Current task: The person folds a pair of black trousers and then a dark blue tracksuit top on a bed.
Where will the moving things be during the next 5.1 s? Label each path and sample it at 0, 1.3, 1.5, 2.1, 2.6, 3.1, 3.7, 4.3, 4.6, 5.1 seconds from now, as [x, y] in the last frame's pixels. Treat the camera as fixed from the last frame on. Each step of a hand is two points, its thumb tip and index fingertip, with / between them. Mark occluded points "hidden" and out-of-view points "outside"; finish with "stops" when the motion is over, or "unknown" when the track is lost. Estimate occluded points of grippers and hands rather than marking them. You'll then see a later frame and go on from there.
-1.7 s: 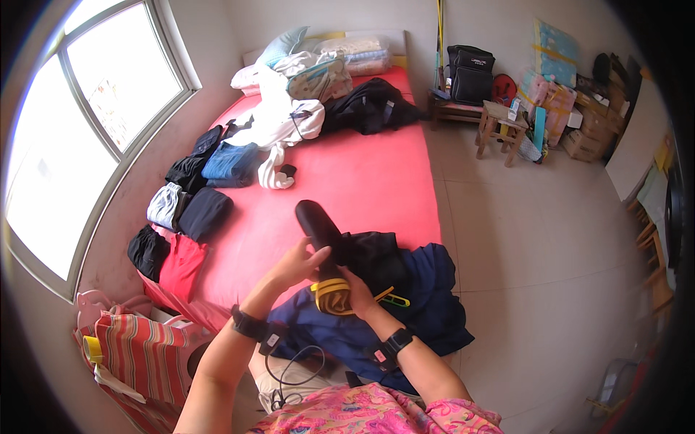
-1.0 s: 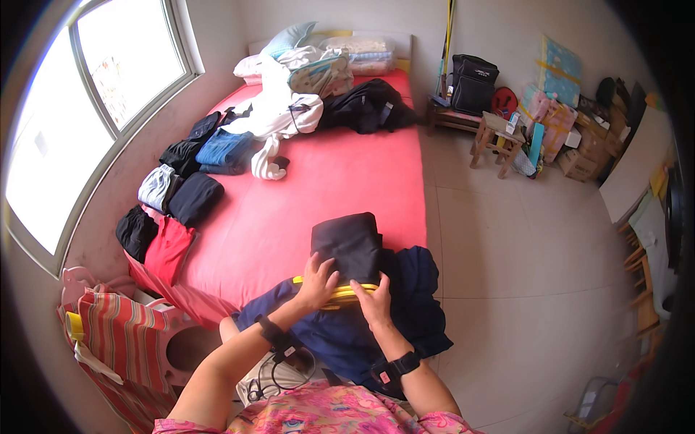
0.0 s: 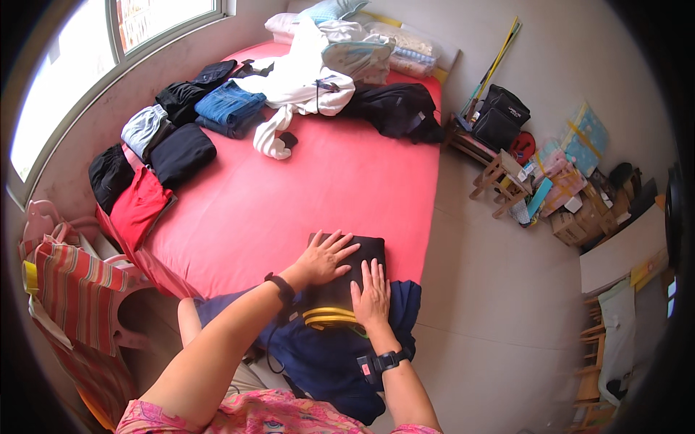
black trousers with yellow stripes: [343, 277] [360, 271] [374, 274] [337, 311] [342, 311] [354, 302] [274, 301] [291, 332] [326, 342] [307, 329]
left hand: [348, 268]/[357, 245] [371, 266]/[383, 240] [344, 305]/[386, 293] [325, 354]/[350, 340] [348, 294]/[351, 264] [352, 278]/[344, 240] [244, 294]/[255, 269] [249, 307]/[256, 284] [309, 316]/[311, 301] [285, 298]/[286, 300]
right hand: [354, 283]/[367, 262] [421, 267]/[402, 254] [452, 287]/[409, 268] [364, 324]/[402, 323] [379, 324]/[387, 315] [386, 307]/[384, 298] [294, 320]/[299, 280] [334, 330]/[340, 308] [364, 350]/[368, 333] [353, 318]/[355, 305]

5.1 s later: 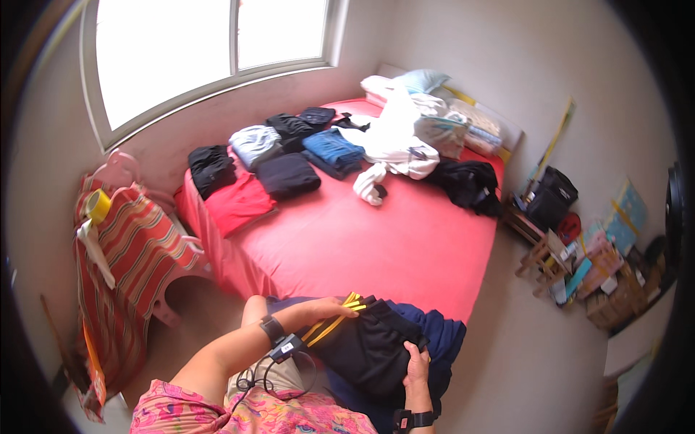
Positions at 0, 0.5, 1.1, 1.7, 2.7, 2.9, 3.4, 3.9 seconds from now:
black trousers with yellow stripes: [365, 345] [307, 315] [225, 213] [298, 182] [286, 172] stops
left hand: [355, 314]/[352, 318] [282, 298]/[284, 300] [203, 215]/[210, 216] [279, 189]/[281, 193] [327, 266]/[326, 246] [323, 265]/[320, 244] [321, 267]/[319, 247] [319, 258]/[319, 240]
right hand: [406, 343]/[409, 334] [344, 299]/[347, 292] [362, 310]/[371, 298] [360, 318]/[370, 306] [357, 313]/[368, 302] [352, 310]/[363, 300] [362, 307]/[363, 305] [414, 349]/[422, 338]

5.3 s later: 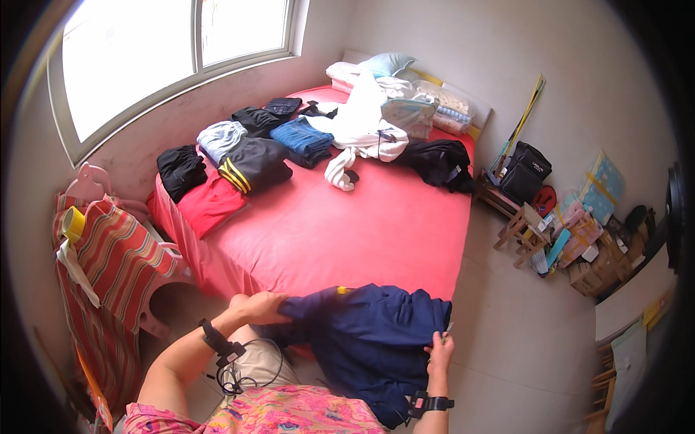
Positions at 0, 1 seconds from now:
dark blue tracksuit top: [364, 336] [353, 349]
green thread snips: [446, 333] [424, 319]
left hand: [288, 321]/[289, 299] [256, 301]/[259, 290]
right hand: [437, 331]/[438, 334] [417, 318]/[424, 313]

